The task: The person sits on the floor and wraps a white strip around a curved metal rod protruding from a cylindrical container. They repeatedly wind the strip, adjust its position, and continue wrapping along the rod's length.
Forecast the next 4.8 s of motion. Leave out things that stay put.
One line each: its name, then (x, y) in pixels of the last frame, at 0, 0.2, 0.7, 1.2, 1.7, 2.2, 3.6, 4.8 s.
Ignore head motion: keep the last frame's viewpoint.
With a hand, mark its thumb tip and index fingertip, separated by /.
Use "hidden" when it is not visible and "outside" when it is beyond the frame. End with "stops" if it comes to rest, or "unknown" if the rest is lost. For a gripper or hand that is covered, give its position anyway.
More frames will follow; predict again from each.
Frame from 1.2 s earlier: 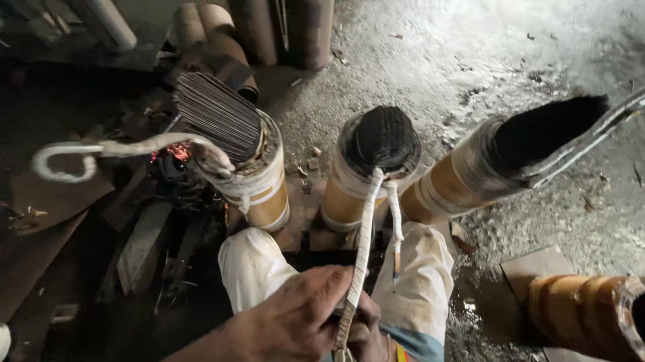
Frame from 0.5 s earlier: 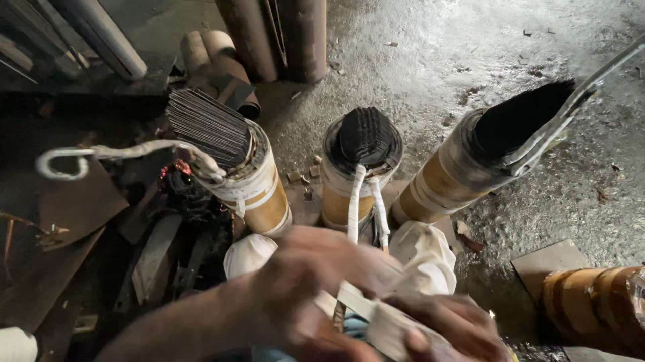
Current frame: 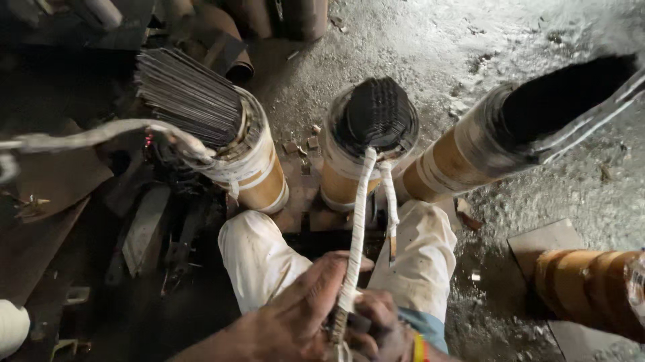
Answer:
roll of white cloth tape: (338, 310) (321, 302) outside (366, 325) (297, 320) outside outside hidden
left hand: (369, 350)/(337, 269) (341, 330)/(336, 296) outside/(383, 328) outside/(364, 285) outside/(295, 341) (383, 360)/(346, 335) outside/(342, 354) (301, 338)/(308, 301)
right hand: (357, 331)/(354, 302) (329, 313)/(334, 281) (363, 327)/(388, 286) (353, 355)/(348, 324) (329, 323)/(322, 290) outside/(384, 321) (390, 361)/(381, 308) (308, 334)/(300, 312)

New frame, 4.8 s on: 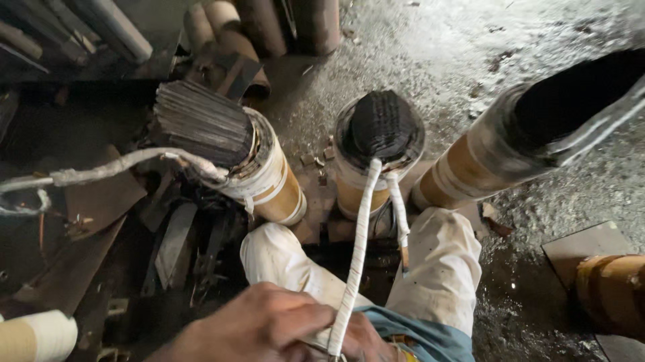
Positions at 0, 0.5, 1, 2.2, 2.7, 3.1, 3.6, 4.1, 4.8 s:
roll of white cloth tape: hidden (415, 305) (421, 329) (339, 322) (351, 313) (399, 305) (361, 286) (327, 294) (388, 309)
left hand: (313, 350)/(319, 312) (446, 331)/(427, 265) outside/(367, 307) outside/(292, 257) (300, 260)/(308, 240) (314, 264)/(347, 256) (339, 247)/(352, 253) (317, 267)/(328, 265) (349, 293)/(342, 286)
right hand: (328, 346)/(319, 323) (406, 350)/(442, 229) (422, 356)/(403, 336) (326, 348)/(307, 292) (347, 343)/(343, 273) (391, 308)/(404, 283) (371, 306)/(361, 256) (330, 318)/(327, 271) (387, 342)/(383, 312)

